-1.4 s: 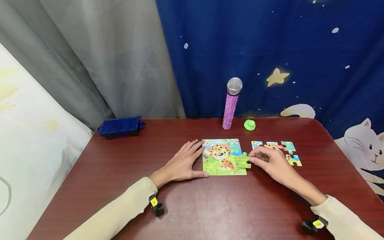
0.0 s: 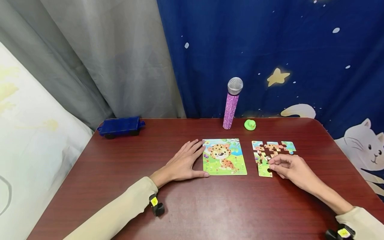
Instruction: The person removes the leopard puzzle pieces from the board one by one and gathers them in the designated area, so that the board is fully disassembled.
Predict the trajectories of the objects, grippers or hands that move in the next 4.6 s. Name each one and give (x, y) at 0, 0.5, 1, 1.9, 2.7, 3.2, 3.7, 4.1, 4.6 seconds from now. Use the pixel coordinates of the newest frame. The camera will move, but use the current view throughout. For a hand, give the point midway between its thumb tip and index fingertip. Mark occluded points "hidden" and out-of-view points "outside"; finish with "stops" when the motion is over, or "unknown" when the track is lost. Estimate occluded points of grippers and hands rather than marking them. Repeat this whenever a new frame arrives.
right hand: (267, 166) (266, 166) (265, 168) (265, 169) (243, 162) (228, 163) (223, 166) stops

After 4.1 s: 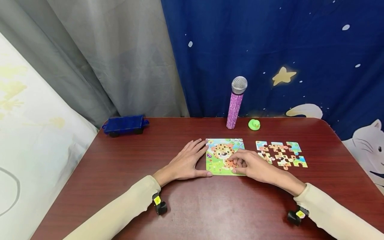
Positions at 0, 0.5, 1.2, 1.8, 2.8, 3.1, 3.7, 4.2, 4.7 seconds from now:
leopard body puzzle piece: (228, 167) (228, 167) (227, 166) (241, 162) (273, 161) (281, 163) (287, 170) (288, 175) (288, 175)
right hand: (227, 166) (227, 167) (227, 164) (241, 160) (276, 159) (285, 161) (290, 167) (291, 170) (289, 170)

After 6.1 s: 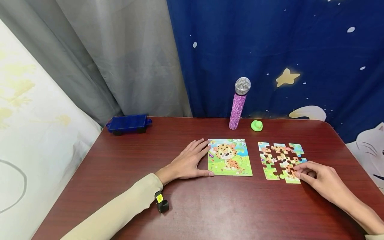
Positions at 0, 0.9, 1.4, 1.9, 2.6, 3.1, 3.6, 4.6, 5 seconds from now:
leopard tail corner puzzle piece: (245, 169) (245, 169) (245, 169) (245, 169) (244, 168) (244, 167) (244, 166) (258, 160) (271, 159)
right hand: (292, 172) (281, 168) (263, 166) (250, 163) (240, 164) (238, 165) (238, 166) (257, 156) (272, 156)

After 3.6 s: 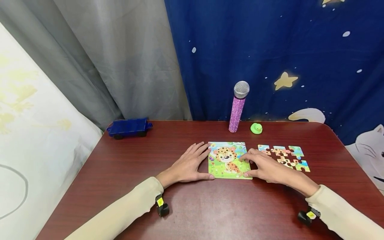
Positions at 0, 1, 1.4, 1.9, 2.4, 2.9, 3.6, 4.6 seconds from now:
leopard tail corner puzzle piece: (244, 169) (258, 162) (271, 161) (288, 166) (304, 174) (313, 180) (310, 179) (309, 179)
right hand: (238, 168) (257, 159) (272, 158) (288, 162) (304, 168) (312, 174) (308, 173) (306, 173)

